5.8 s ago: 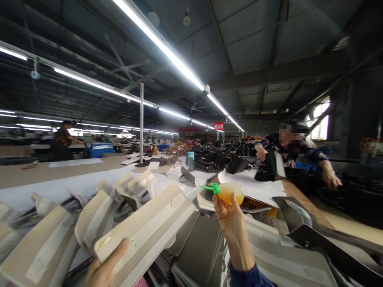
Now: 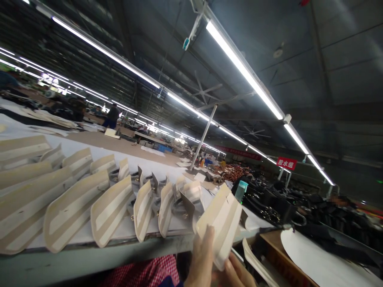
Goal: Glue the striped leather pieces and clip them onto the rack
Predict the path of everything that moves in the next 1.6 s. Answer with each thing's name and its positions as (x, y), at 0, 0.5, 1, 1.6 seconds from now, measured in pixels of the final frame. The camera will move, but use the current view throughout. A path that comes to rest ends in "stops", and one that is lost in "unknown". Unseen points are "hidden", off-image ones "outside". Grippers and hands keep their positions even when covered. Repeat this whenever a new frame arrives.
beige striped leather piece: hidden (227, 194) (222, 211) (222, 211)

